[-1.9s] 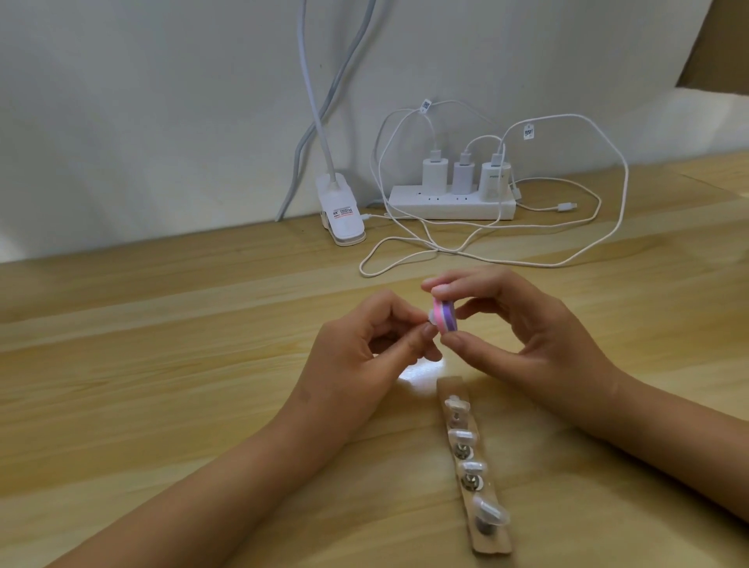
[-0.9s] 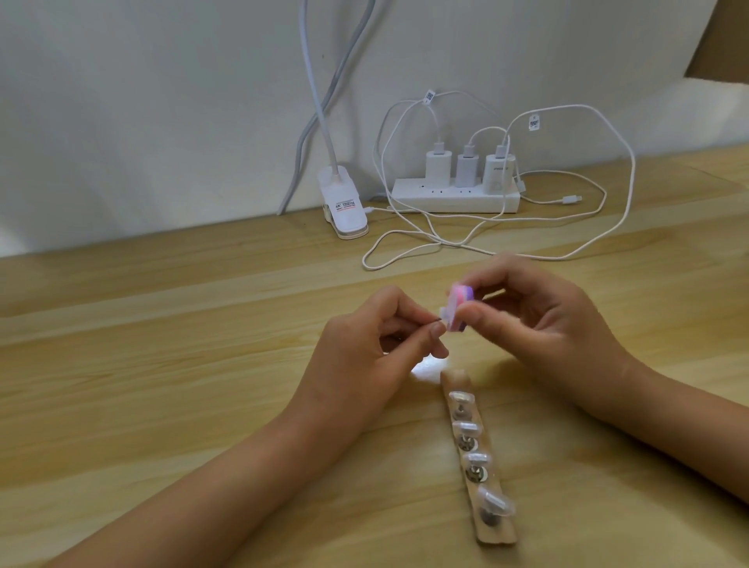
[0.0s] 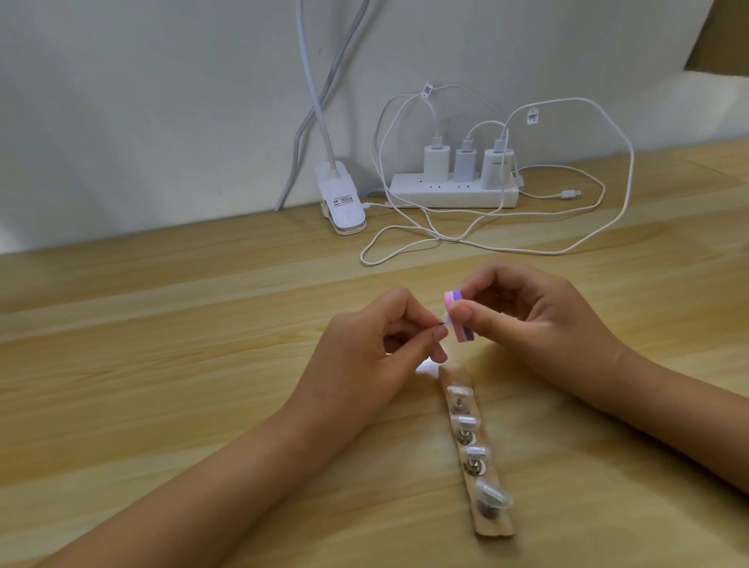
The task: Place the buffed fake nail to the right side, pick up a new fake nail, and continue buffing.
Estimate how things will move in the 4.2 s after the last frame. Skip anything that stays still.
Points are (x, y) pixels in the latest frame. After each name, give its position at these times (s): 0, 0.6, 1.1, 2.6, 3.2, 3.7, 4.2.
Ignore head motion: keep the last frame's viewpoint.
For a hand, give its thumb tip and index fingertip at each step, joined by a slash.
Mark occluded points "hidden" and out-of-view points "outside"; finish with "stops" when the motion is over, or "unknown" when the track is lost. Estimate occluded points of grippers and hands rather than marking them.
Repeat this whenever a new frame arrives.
pink and purple nail buffer: (459, 316) (465, 296) (468, 285) (482, 254) (453, 279) (439, 294) (442, 286)
cardboard strip nail holder: (474, 451) (474, 451) (474, 451) (471, 419) stops
fake nail on metal stand: (446, 322) (454, 326) (459, 356) stops
fake nail on metal stand: (459, 399) (459, 399) (459, 399) (451, 361) (423, 301) (429, 309) (430, 311)
left hand: (442, 334)/(433, 332) (456, 337)/(449, 336) (461, 371)/(464, 353) (464, 374)/(455, 374) (425, 311)/(443, 304) (432, 317)/(450, 315) (431, 316)/(448, 317)
right hand: (449, 308)/(456, 309) (461, 285)/(461, 293) (476, 268)/(461, 278) (501, 232)/(460, 243) (462, 299)/(433, 267) (442, 307)/(420, 278) (448, 302)/(424, 275)

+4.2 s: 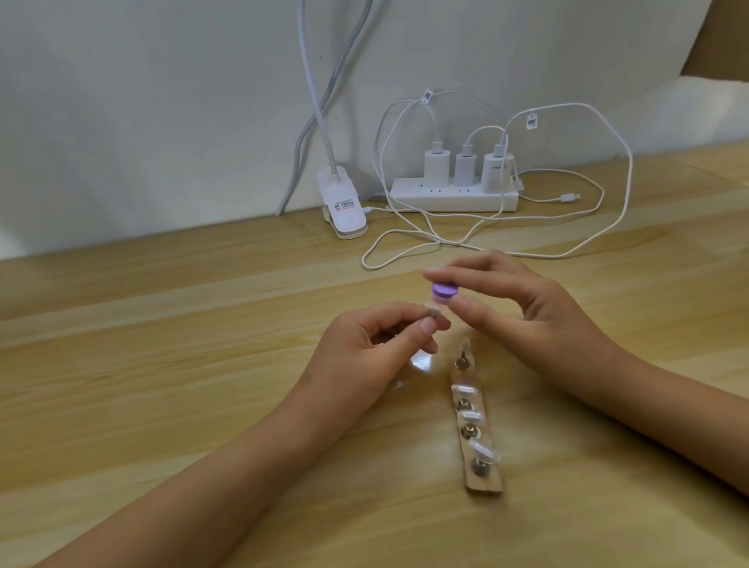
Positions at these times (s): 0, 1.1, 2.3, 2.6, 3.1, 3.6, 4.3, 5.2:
pink and purple nail buffer: (444, 290) (435, 311) (446, 291) (442, 298) (459, 277) (449, 294) (443, 311) (462, 303)
fake nail on metal stand: (432, 315) (427, 327) (433, 308) (435, 307) (428, 298) (430, 305) (431, 318) (442, 317)
left hand: (433, 320)/(450, 321) (437, 322)/(451, 326) (435, 319)/(431, 321) (434, 318)/(429, 320) (429, 309)/(425, 308) (434, 319)/(439, 317) (435, 326)/(433, 325) (442, 333)/(438, 331)
right hand: (451, 306)/(426, 279) (440, 328)/(422, 298) (455, 294)/(432, 292) (455, 298)/(432, 291) (460, 284)/(450, 249) (451, 318)/(441, 274) (449, 323)/(444, 293) (466, 304)/(466, 293)

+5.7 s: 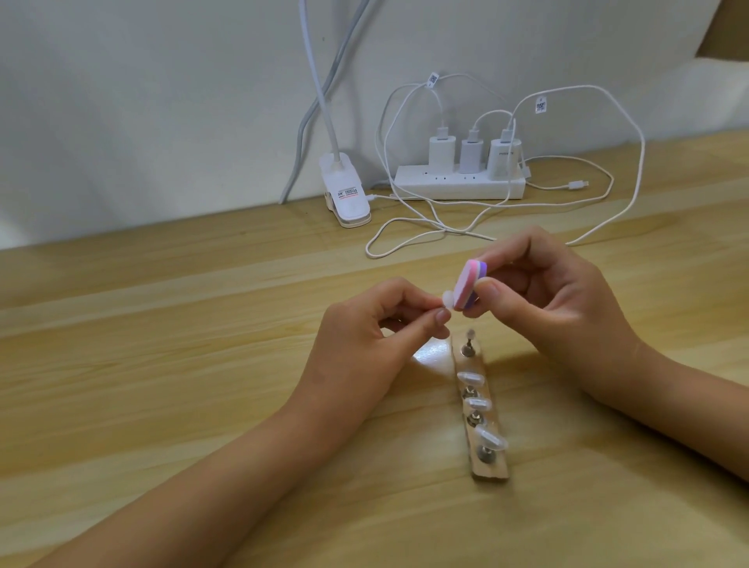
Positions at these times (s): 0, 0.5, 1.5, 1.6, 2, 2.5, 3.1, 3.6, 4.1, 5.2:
pink and purple nail buffer: (469, 285) (460, 287) (468, 271) (470, 268) (479, 256) (480, 254) (471, 272) (450, 297) (445, 306) (453, 288)
fake nail on metal stand: (448, 302) (448, 302) (425, 279) (401, 266) (483, 361) stops
fake nail on metal stand: (470, 384) (470, 384) (470, 384) (470, 384) (470, 384) (475, 384) (438, 297) (435, 309) hidden (446, 301)
left hand: (448, 318)/(445, 315) (448, 317)/(445, 315) (434, 298)/(431, 287) (413, 288)/(412, 274) (478, 368)/(488, 363) (487, 399)/(479, 380) (435, 304)/(452, 299) (441, 312)/(455, 319) (440, 310)/(453, 314) (443, 315)/(436, 316)
right hand: (478, 286)/(478, 273) (464, 296)/(449, 267) (467, 283)/(468, 262) (465, 281)/(468, 263) (480, 261)/(476, 249) (485, 260)/(473, 247) (475, 281)/(460, 252) (457, 307)/(429, 282) (452, 307)/(425, 284) (463, 292)/(439, 277)

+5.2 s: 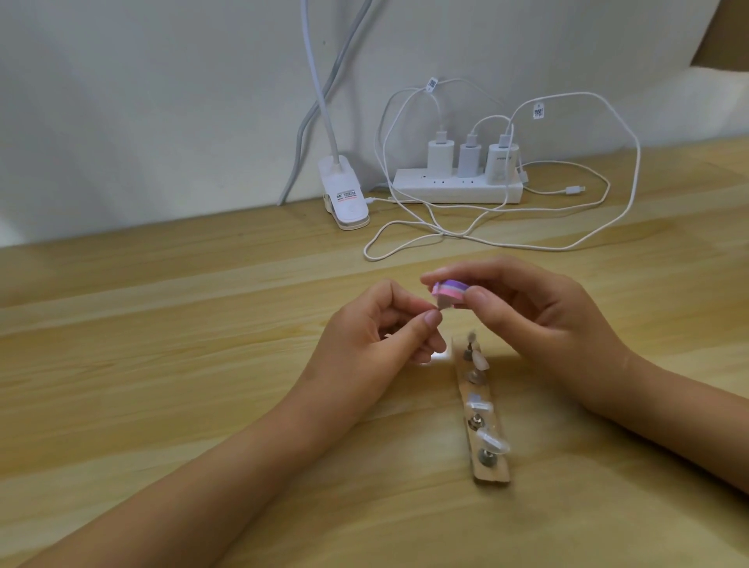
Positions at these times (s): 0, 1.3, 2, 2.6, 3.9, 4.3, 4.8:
right hand: (461, 295)/(437, 281) (469, 287)/(441, 279) (470, 292)/(448, 278) (452, 308)/(452, 281) (453, 306)/(457, 276) (451, 313)/(448, 281) (453, 314)/(450, 282)

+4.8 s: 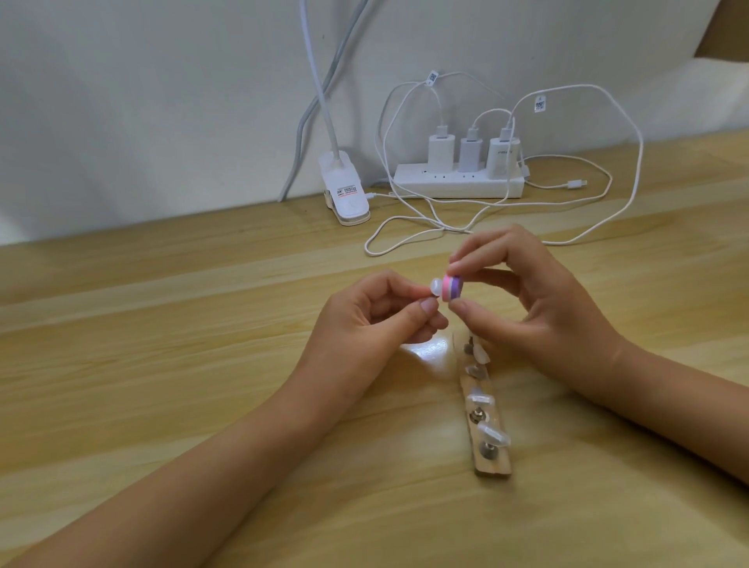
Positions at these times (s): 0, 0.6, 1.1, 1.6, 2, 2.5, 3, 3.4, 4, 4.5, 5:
pink and purple nail buffer: (452, 287) (455, 277) (474, 261) (472, 267) (473, 266) (471, 291) (449, 306) (462, 280) (463, 269) (457, 288) (458, 286)
fake nail on metal stand: (437, 289) (436, 291) (449, 336) (482, 380) stops
fake nail on metal stand: (479, 408) (479, 408) (479, 408) (479, 408) (478, 396) (441, 300) (437, 317) (454, 317) (443, 298) (448, 303) (450, 301)
left hand: (433, 309)/(435, 305) (430, 307)/(434, 304) (461, 349)/(457, 344) (469, 388)/(471, 379) (484, 412)/(474, 402) (432, 312)/(445, 307) (434, 318)/(441, 319) (444, 326)/(450, 328) (435, 307)/(446, 305) (444, 317)/(432, 318) (443, 316)/(434, 318)
right hand: (454, 308)/(451, 276) (448, 293)/(453, 269) (474, 259)/(468, 250) (475, 262)/(467, 257) (476, 262)/(466, 256) (471, 300)/(452, 280) (447, 312)/(435, 289) (455, 296)/(442, 290) (468, 277)/(449, 255) (465, 281)/(443, 278) (457, 288)/(444, 278)

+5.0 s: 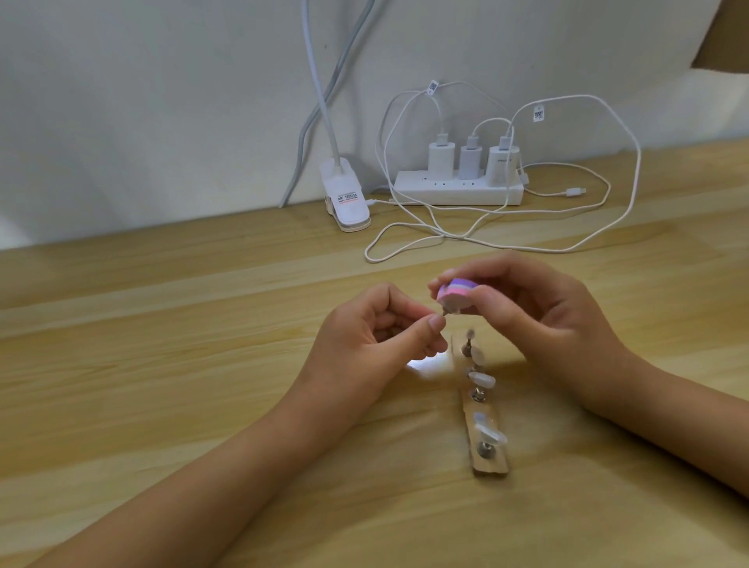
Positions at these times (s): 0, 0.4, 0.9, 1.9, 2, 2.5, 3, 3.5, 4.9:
pink and purple nail buffer: (458, 294) (450, 306) (446, 302) (449, 298) (447, 295) (450, 290) (449, 311) (459, 293) (454, 294)
fake nail on metal stand: (449, 308) (433, 315) (429, 302) (433, 299) (432, 300) (441, 303) (443, 323) (449, 311) (439, 303)
left hand: (443, 324)/(433, 325) (439, 314)/(445, 311) (433, 315)/(435, 311) (439, 313)/(435, 314) (444, 313)/(435, 316) (438, 317)/(436, 317) (443, 327)/(447, 322) (441, 322)/(444, 317) (441, 319)/(441, 318)
right hand: (456, 295)/(443, 285) (442, 324)/(440, 291) (442, 317)/(435, 287) (449, 314)/(452, 279) (448, 311)/(447, 277) (452, 304)/(435, 278) (452, 315)/(431, 299) (457, 307)/(441, 283) (453, 315)/(456, 288)

